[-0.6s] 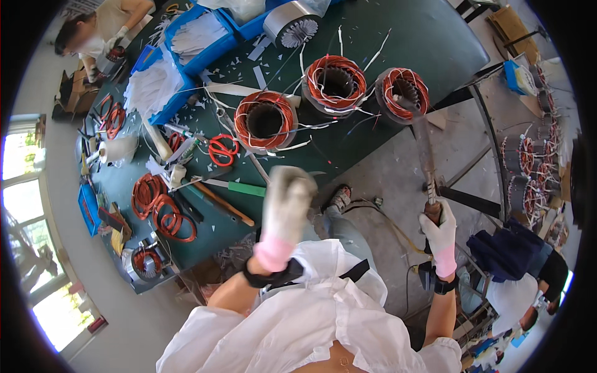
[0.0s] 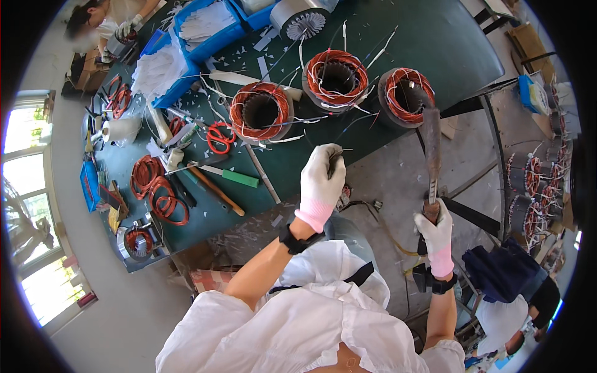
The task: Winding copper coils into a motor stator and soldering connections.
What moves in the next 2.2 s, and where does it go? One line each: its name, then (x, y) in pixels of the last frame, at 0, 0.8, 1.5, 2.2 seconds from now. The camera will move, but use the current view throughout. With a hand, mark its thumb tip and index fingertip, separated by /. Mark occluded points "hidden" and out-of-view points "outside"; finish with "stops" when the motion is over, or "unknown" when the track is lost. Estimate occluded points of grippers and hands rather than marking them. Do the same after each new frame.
large soldering iron with wooden handle: (432, 157) (411, 45) (385, 46) (372, 51)
thin solder wire: (343, 150) (362, 106) (362, 106) (364, 115)
left hand: (334, 156)/(336, 149) (358, 112)/(360, 109) (358, 109)/(360, 109) (360, 118)/(362, 125)
right hand: (417, 214)/(423, 210) (391, 119)/(395, 112) (379, 111)/(387, 103) (372, 122)/(381, 109)

